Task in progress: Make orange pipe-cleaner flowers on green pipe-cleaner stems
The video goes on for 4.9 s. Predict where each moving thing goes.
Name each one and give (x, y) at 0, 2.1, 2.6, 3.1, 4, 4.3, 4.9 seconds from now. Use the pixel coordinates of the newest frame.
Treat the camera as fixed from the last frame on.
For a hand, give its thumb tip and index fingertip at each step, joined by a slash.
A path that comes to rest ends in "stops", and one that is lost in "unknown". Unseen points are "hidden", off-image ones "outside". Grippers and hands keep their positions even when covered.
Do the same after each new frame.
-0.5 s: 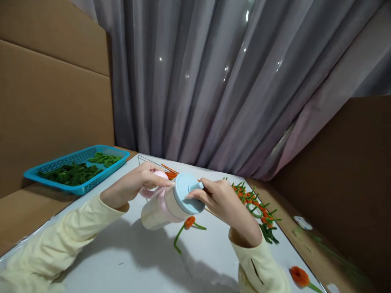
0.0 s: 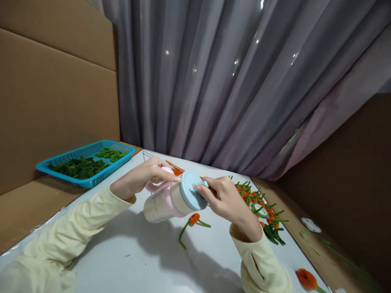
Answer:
tumbler with pink handle and blue lid: (172, 200) hidden hidden (183, 242) (179, 229) (175, 211) (168, 196)
light blue straw cap: (202, 185) hidden hidden (256, 252) (217, 218) (208, 198) (204, 187)

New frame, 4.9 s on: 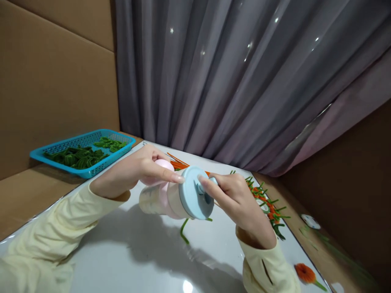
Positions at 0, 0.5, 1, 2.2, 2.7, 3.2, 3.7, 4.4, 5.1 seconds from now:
tumbler with pink handle and blue lid: (172, 197) (160, 196) (131, 161) (132, 143) (134, 147) (136, 146) (142, 147) stops
light blue straw cap: (208, 183) (187, 174) hidden (134, 126) stops
orange pipe-cleaner flower with long green stem: (184, 231) (184, 231) (184, 231) (184, 231) (197, 217) (207, 216) (214, 215) (234, 215) (233, 214)
left hand: (182, 181)/(155, 176) (160, 167)/(136, 163) (122, 145)/(98, 152) (124, 131)/(127, 133) (123, 132)/(126, 137) (128, 135)/(125, 144) (208, 236)/(211, 205) (211, 227)/(227, 212) (212, 214)/(216, 220)
right hand: (201, 181)/(222, 200) (181, 173)/(191, 183) unknown

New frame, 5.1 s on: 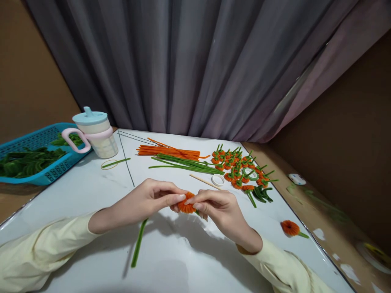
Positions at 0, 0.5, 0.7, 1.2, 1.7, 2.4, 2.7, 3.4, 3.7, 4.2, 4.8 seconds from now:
orange pipe-cleaner flower with long green stem: (186, 203) (187, 199) (188, 201) (189, 193) (188, 197) (185, 202) (181, 197) (183, 202) (184, 200) (181, 201) (180, 204)
left hand: (184, 198)/(190, 204) (185, 203)/(187, 199) (185, 202)/(185, 203) (183, 188)/(186, 182) (189, 194)/(191, 192) (190, 195)/(187, 199) (180, 202)/(183, 202) (183, 208)/(182, 205) (190, 206)/(191, 193) (183, 207)/(184, 200) (182, 208)/(184, 204)
right hand: (194, 203)/(189, 206) (195, 200)/(191, 184) (194, 200)/(192, 188) (196, 198)/(194, 193) (196, 199)/(195, 203) (194, 203)/(188, 209) (192, 199)/(188, 202) (193, 201)/(187, 207) (194, 202)/(187, 205) (194, 199)/(185, 204) (191, 203)/(188, 211)

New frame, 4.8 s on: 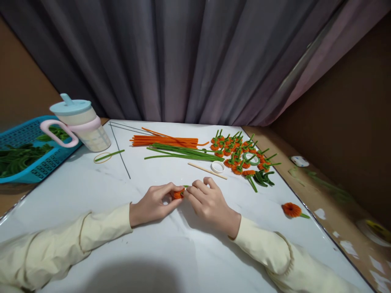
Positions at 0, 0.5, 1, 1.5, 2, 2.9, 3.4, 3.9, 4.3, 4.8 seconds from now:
left hand: (181, 198)/(183, 194) (180, 195)/(182, 189) (178, 196)/(182, 193) (179, 193)/(182, 188) (181, 194)/(185, 187) (183, 188)/(184, 189) (181, 189)/(184, 189) (184, 183)/(189, 186) (182, 179)/(182, 184) (185, 187)/(181, 193)
right hand: (189, 193)/(187, 201) (187, 193)/(186, 198) (188, 196)/(184, 200) (190, 198)/(184, 192) (188, 188)/(185, 188) (186, 199)/(184, 199) (186, 194)/(182, 195) (187, 189)/(183, 190) (195, 192)/(187, 191) (193, 201)/(186, 198)

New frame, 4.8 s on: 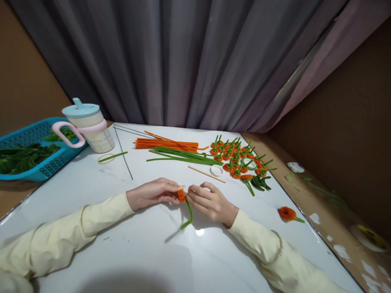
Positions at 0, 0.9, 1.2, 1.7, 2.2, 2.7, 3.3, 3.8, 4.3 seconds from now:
orange pipe-cleaner flower with long green stem: (181, 195) (182, 203) (183, 205) (187, 204) (187, 190) (190, 191) (191, 196) (188, 191) (186, 196)
left hand: (186, 188)/(182, 194) (187, 196)/(185, 209) (187, 199)/(192, 208) (188, 204)/(195, 203) (188, 196)/(192, 187) (188, 196)/(192, 186) (191, 191)/(188, 195) (188, 194)/(188, 195) (185, 199)/(185, 200)
right hand: (194, 201)/(186, 198) (182, 198)/(184, 206) (184, 201)/(188, 207) (188, 203)/(192, 205) (189, 191)/(190, 193) (195, 198)/(190, 183) (191, 198)/(191, 193) (197, 194)/(189, 187) (195, 200)/(186, 196)

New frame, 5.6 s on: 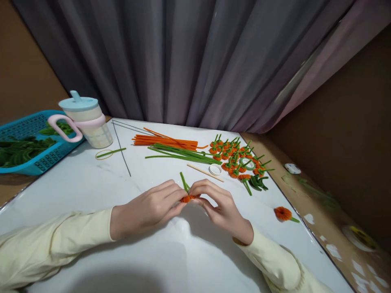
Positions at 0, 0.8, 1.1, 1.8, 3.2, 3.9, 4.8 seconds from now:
orange pipe-cleaner flower with long green stem: (188, 199) (184, 201) (186, 198) (184, 201) (178, 189) (181, 179) (180, 191)
left hand: (185, 204)/(190, 202) (184, 204)/(184, 207) (184, 200)/(186, 203) (188, 192)/(185, 201) (184, 178)/(182, 173) (182, 187)/(185, 171) (177, 197)/(188, 183)
right hand: (196, 198)/(192, 199) (198, 202)/(184, 206) (195, 197)/(188, 198) (195, 200)/(183, 197) (188, 182)/(186, 178) (183, 186)/(191, 176) (188, 188)/(190, 184)

